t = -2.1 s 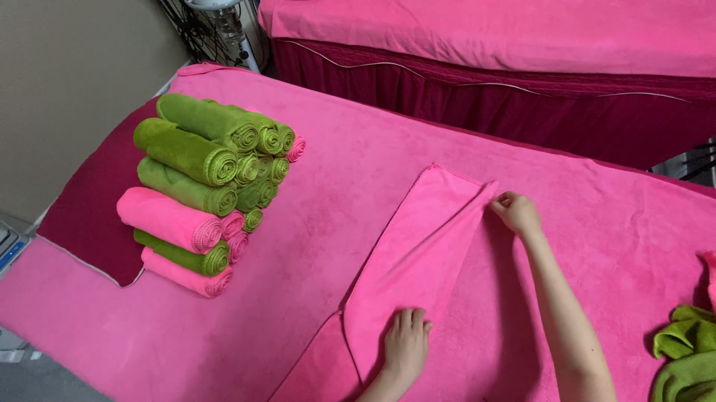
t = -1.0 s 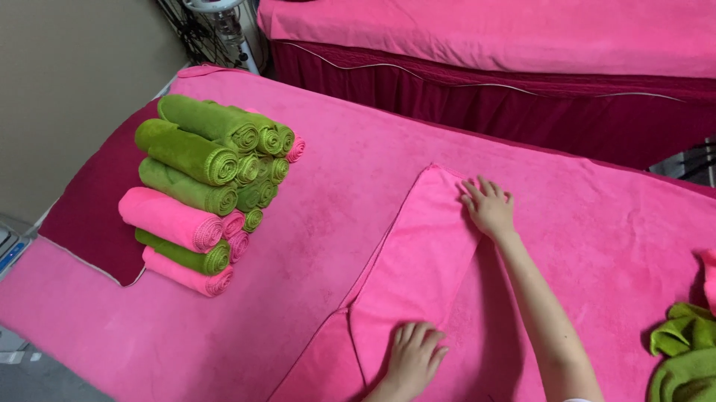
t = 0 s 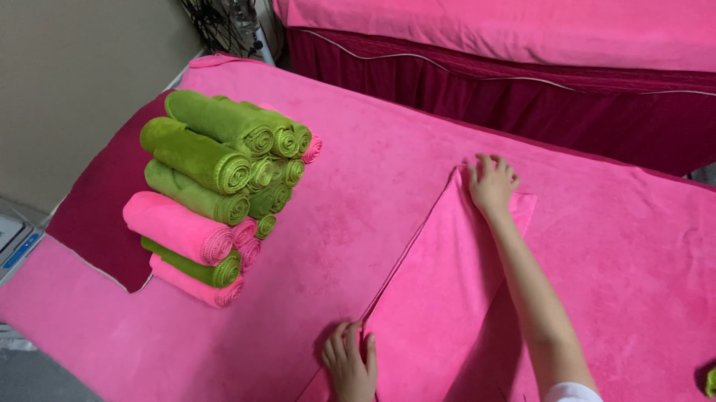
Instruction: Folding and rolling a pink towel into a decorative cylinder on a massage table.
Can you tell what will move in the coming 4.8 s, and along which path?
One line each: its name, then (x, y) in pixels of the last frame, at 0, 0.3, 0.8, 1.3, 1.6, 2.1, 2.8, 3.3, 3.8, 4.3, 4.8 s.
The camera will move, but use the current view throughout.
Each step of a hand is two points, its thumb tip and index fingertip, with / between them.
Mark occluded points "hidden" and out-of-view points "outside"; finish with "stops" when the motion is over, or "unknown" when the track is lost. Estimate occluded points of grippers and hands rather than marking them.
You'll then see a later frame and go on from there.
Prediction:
pink towel: (423, 301) (421, 306) (424, 304) (428, 304) (427, 306) (420, 320) (409, 342) (408, 350) (390, 350) outside outside
left hand: (374, 337)/(363, 324) (435, 370)/(414, 325) (434, 371)/(412, 327) (432, 375)/(409, 331) (431, 392)/(407, 346) outside outside outside outside outside (312, 339)/(312, 335)
right hand: (471, 165)/(478, 157) (512, 189)/(532, 183) (501, 181)/(505, 178) (465, 181)/(466, 165) (460, 233)/(458, 204) (477, 237)/(490, 207) (471, 401)/(448, 376) (459, 355)/(438, 346) (508, 273)/(489, 257) outside outside

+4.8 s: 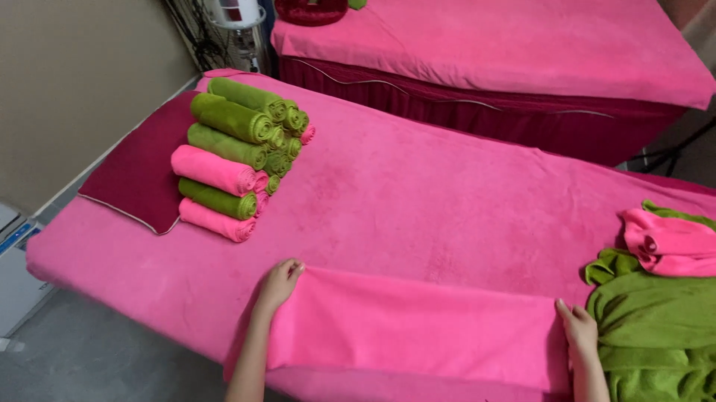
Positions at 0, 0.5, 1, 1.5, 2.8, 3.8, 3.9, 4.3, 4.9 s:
pink towel: (420, 326) (421, 294) (422, 284) (408, 279) (407, 280) (408, 285) (407, 282) (402, 281) (400, 279)
left hand: (302, 266)/(302, 268) (327, 240)/(325, 237) (302, 265)/(290, 262) (235, 300)/(231, 296) (291, 306)/(285, 298) (285, 289)/(268, 264) (270, 298)/(253, 274) (240, 301)/(224, 286) (330, 293)/(320, 276)
right hand: (557, 300)/(571, 320) (557, 265)/(566, 272) (544, 265)/(574, 258) (513, 311)/(526, 292) (460, 320)/(460, 304) (506, 287)/(519, 269) (461, 308)/(471, 278) (551, 313)/(572, 301) (557, 317)/(573, 331)

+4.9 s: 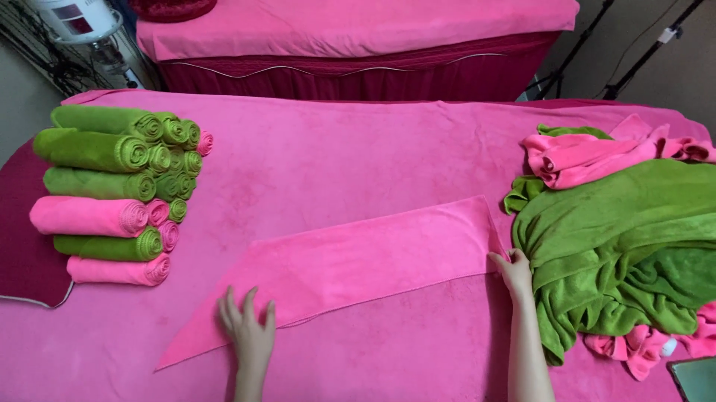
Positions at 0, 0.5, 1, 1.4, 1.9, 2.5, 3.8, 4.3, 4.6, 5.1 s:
pink towel: (341, 265) (331, 272) (315, 279) (314, 281) (303, 280) (304, 278) (316, 276) stops
left hand: (273, 303)/(257, 289) (384, 257)/(384, 244) (417, 217)/(408, 215) (392, 226)/(385, 224) (370, 227)/(366, 221) (403, 278)/(377, 243) unknown
right hand: (491, 251)/(506, 259) (482, 252)/(491, 256) (414, 284)/(416, 279) (399, 294)/(399, 286) (383, 294)/(384, 287) (381, 233)/(390, 214) (411, 285)/(420, 261) (417, 279)/(431, 257) (393, 283)/(405, 257) (432, 268)/(445, 268)

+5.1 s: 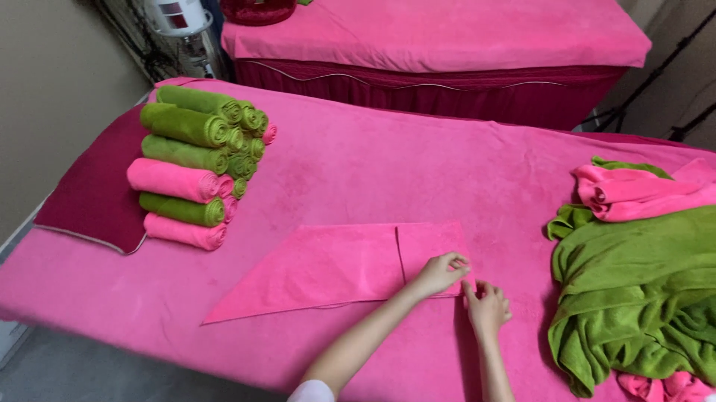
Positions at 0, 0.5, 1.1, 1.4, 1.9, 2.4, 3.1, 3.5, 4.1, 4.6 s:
left hand: (470, 269)/(469, 263) (472, 236)/(451, 238) (442, 228)/(442, 230) (441, 229)/(435, 228) (443, 235)/(440, 223) (448, 236)/(438, 229) (440, 231)/(432, 230) (436, 231)/(424, 228) (430, 237)/(423, 230) (433, 237)/(421, 230)
right hand: (465, 280)/(477, 283) (460, 284)/(468, 279) (458, 295)/(454, 278) (451, 303)/(451, 277) (447, 298)/(451, 277) (444, 273)/(456, 271) (447, 285)/(452, 273) (443, 290)/(443, 280) (429, 304)/(429, 283) (434, 279)/(444, 273)

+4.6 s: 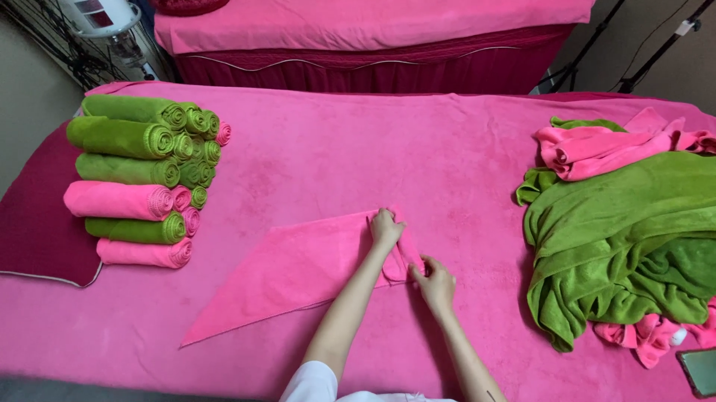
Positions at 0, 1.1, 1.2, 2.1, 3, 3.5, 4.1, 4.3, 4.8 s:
pink towel: (315, 264) (322, 262) (321, 260) (324, 258) (321, 259) (328, 259) (328, 256) (326, 255) (368, 254)
left hand: (405, 222)/(392, 216) (407, 207)/(394, 204) (406, 206)/(390, 203) (406, 219)/(388, 211) (390, 213)/(379, 218) (391, 208)/(379, 209) (399, 215)/(376, 206) (393, 217)/(368, 208) (389, 201)/(370, 203)
right hand: (409, 264)/(419, 257) (426, 268)/(425, 250) (426, 266)/(423, 249) (408, 253)/(420, 242) (397, 263)/(415, 242) (412, 261)/(407, 245) (395, 270)/(399, 250) (397, 258)/(412, 246) (407, 253)/(414, 237)

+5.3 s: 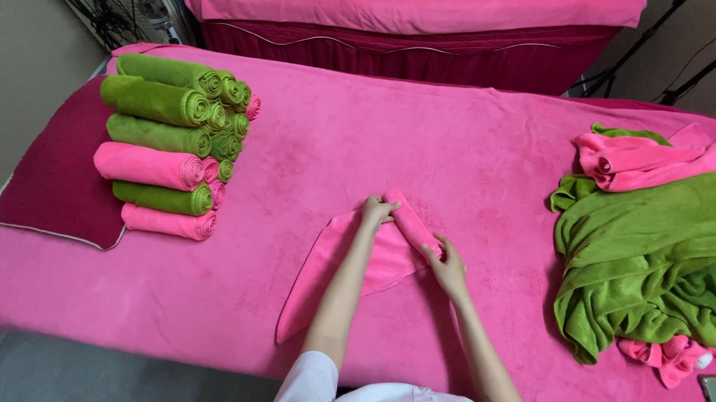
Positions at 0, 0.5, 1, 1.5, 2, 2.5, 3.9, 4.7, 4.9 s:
pink towel: (386, 248) (387, 245) (380, 247) (378, 245) (394, 237) stops
left hand: (401, 202)/(387, 201) (395, 200)/(378, 196) (398, 204)/(367, 197) (390, 206)/(370, 207) (384, 210)/(392, 189) (379, 201)/(394, 191) (388, 210)/(401, 198) (371, 224)/(380, 197) (365, 221)/(378, 198)
right hand: (422, 244)/(433, 231) (413, 253)/(425, 235) (403, 258)/(410, 243) (406, 249)/(416, 229) (427, 220)/(423, 200) (420, 224)/(418, 198) (409, 230)/(411, 202) (409, 239)/(410, 208) (420, 230)/(418, 211)

